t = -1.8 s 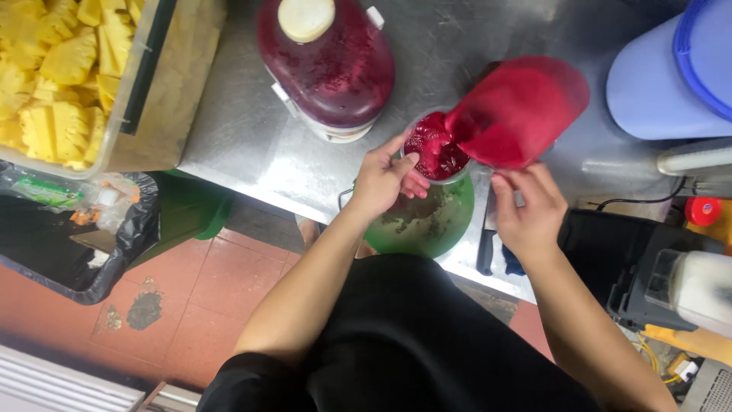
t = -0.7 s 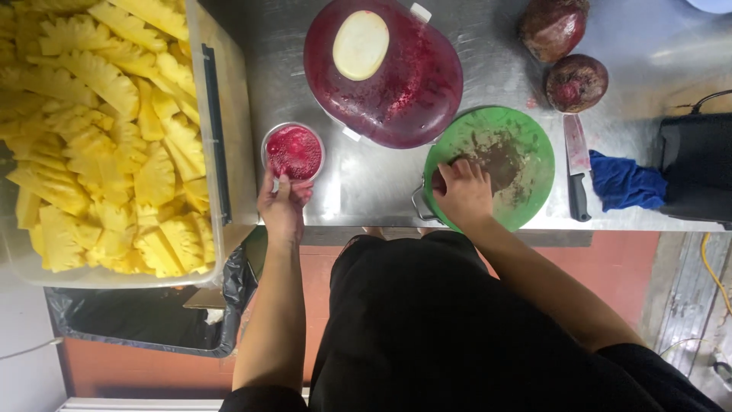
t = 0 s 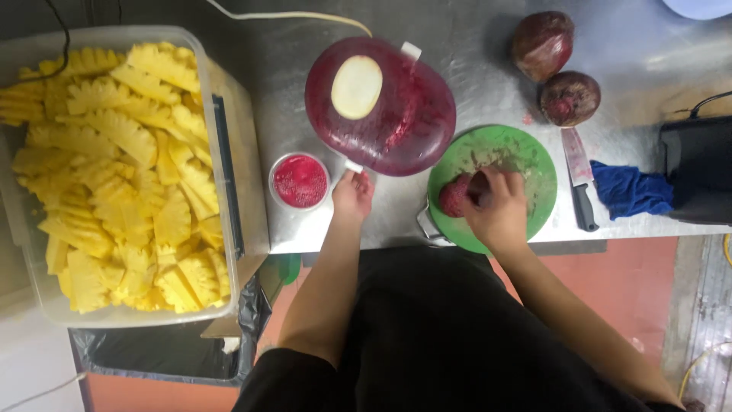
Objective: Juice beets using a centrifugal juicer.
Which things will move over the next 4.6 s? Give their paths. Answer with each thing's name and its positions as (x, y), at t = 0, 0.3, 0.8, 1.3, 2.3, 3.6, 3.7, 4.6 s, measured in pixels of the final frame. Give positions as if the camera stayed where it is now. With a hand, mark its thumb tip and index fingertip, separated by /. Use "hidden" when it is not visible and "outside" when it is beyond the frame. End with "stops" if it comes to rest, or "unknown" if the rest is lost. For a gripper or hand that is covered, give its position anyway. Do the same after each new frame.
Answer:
white juicer pusher: (357, 87) (357, 87) (346, 67) (342, 61) (354, 72) (246, 46) (270, 53) (359, 75)
cut beet wedge: (480, 189) (503, 158) (423, 76) (483, 141) (488, 171) hidden hidden hidden
left hand: (353, 165)/(356, 166) (360, 173)/(364, 175) (363, 83)/(356, 34) (368, 72)/(372, 39) (377, 76)/(384, 51) (265, 35)/outside (285, 40)/outside (378, 76)/(384, 52)
right hand: (465, 197)/(483, 167) (487, 176)/(513, 145) (408, 104)/(437, 50) (465, 142)/(470, 131) (477, 196)/(500, 153) (329, 103)/(344, 72) (349, 90)/(365, 69) (457, 193)/(465, 179)

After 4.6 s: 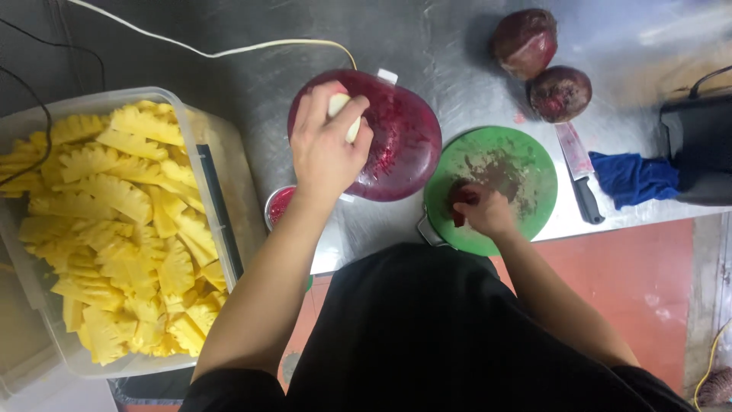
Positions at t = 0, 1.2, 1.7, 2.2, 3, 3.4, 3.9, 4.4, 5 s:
white juicer pusher: (344, 116) (319, 118) (343, 111) (343, 121) stops
black-handled kitchen knife: (578, 169) (578, 169) (578, 169) (578, 169) (578, 169) (578, 169) (571, 170) (568, 194) (525, 184)
round dark beet: (559, 94) (559, 94) (559, 94) (563, 99) (546, 143) (502, 194) (505, 188) (505, 188) (502, 180)
cut beet chunk: (463, 201) (419, 165) hidden hidden hidden hidden hidden hidden hidden
left hand: (362, 119)/(365, 98) (340, 125)/(337, 100) (371, 117)/(377, 96) (378, 123)/(381, 107) (374, 126)/(378, 109) (400, 147)/(400, 122) (376, 207)/(364, 198) (361, 197)/(364, 194) (504, 199)/(506, 164)
right hand: (457, 204)/(464, 187) (396, 169)/(414, 144) (550, 173)/(561, 165) (588, 87)/(595, 99) (535, 157)/(571, 124) (492, 215)/(525, 176) (571, 216)/(583, 202) (573, 219)/(559, 220) (542, 216)/(529, 234)

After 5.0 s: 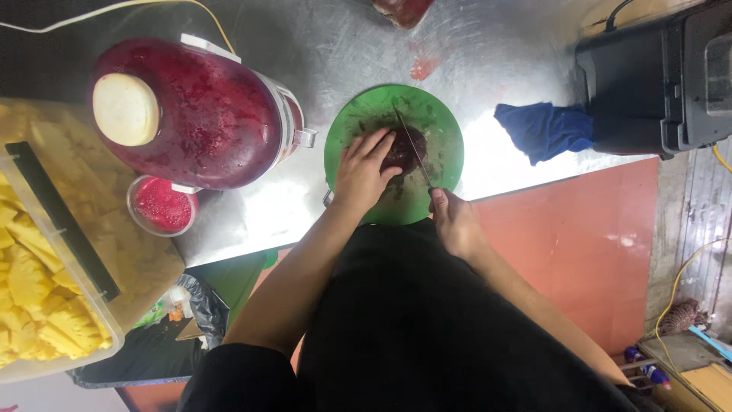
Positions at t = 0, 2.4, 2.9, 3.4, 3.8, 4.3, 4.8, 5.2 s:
black-handled kitchen knife: (416, 154) hidden (443, 146) (432, 145) (410, 145) (407, 156) (400, 155) (401, 153)
round dark beet: (403, 150) (428, 133) (407, 144) (406, 147) (406, 145) (398, 147) (392, 152) (389, 153)
left hand: (399, 173)/(392, 133) (430, 150)/(421, 147) (408, 169)/(385, 129) (397, 169)/(383, 132) (394, 166)/(380, 132) (393, 168)/(380, 136) (393, 168)/(371, 137) (393, 171)/(367, 134)

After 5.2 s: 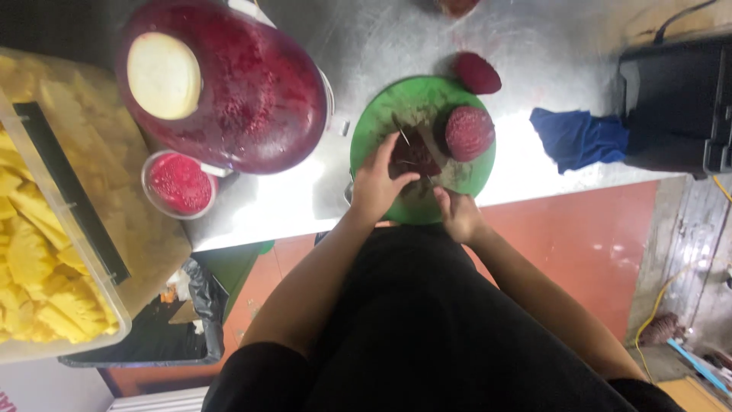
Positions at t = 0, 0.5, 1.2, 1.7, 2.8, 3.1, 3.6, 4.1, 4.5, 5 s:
black-handled kitchen knife: (422, 154) (425, 177) (436, 185) (441, 192) (485, 153) (498, 148) (494, 151) (450, 173) (442, 172) (440, 155)
round dark beet: (412, 153) (415, 161) (413, 164) (425, 160) (464, 138) (418, 129) (354, 116) (421, 135) (410, 142) (415, 148)
left hand: (417, 172)/(394, 134) (415, 176)/(420, 137) (411, 188)/(418, 136) (435, 184)/(427, 126) (464, 165)/(472, 116) (458, 156)/(432, 119) (361, 139)/(356, 79) (420, 163)/(425, 107) (419, 166)/(421, 122) (407, 176)/(403, 130)
right hand: (439, 188)/(438, 200) (437, 188)/(435, 190) (455, 212)/(449, 224) (461, 205)/(456, 236) (506, 182)/(481, 191) (514, 176)/(490, 186) (505, 186)/(477, 195) (469, 202)/(454, 212) (456, 201)/(449, 225) (452, 189)/(442, 219)

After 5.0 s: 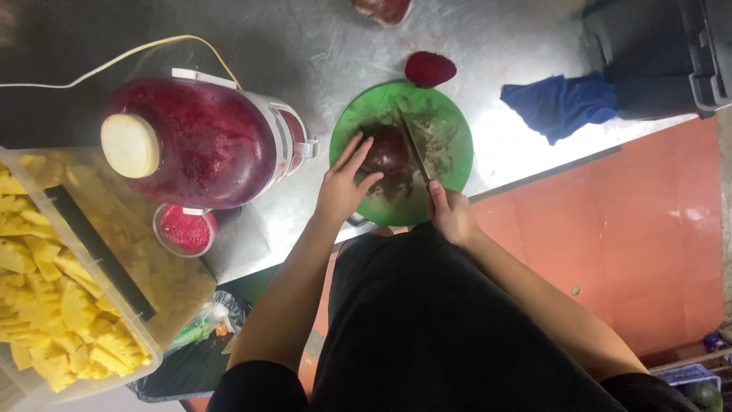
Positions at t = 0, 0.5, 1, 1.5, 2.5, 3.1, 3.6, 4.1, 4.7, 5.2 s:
black-handled kitchen knife: (416, 152) (397, 152) (400, 162) (407, 188) (371, 154) (384, 192) (508, 100) (514, 71) (531, 155) (474, 159)
beet end slice: (430, 69) (430, 69) (430, 69) (430, 69) (430, 69) (430, 69) (430, 69) (445, 71) (461, 132) (448, 155)
left hand: (383, 177)/(368, 136) (381, 174)/(369, 136) (380, 176)/(366, 139) (373, 167)/(400, 143) (356, 171)/(373, 139) (354, 173)/(374, 144) (347, 176)/(339, 147) (451, 105)/(426, 59) (469, 135)/(460, 119) (448, 198)/(442, 170)
right hand: (433, 182)/(433, 214) (413, 181)/(416, 213) (409, 181)/(414, 213) (427, 209)/(433, 225) (385, 181)/(391, 205) (403, 208)/(407, 235) (500, 152)/(516, 146) (497, 118)/(515, 109) (528, 154)/(522, 158) (495, 184)/(494, 198)

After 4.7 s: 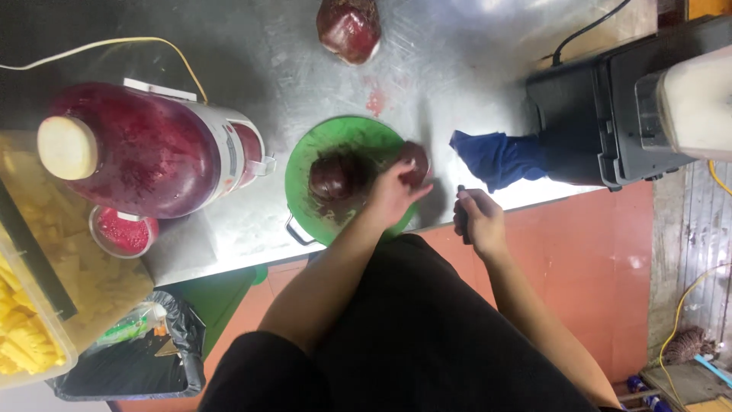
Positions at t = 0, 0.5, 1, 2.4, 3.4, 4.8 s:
white juicer pusher: (67, 148) (67, 148) (67, 148) (67, 148) (67, 148) outside
black-handled kitchen knife: (462, 197) (413, 194) (397, 182) (418, 113) stops
beet end slice: (411, 164) (397, 184) (395, 181) (384, 188) (372, 173) (372, 173)
left hand: (415, 168)/(412, 151) (390, 225)/(388, 197) (386, 232)/(386, 202) (207, 191)/(223, 188) (219, 195)/(219, 192) outside
right hand: (464, 194)/(460, 196) (433, 218)/(431, 231) (429, 212)/(431, 213) (411, 208)/(395, 164) (419, 180)/(431, 162) (77, 182)/(70, 169)

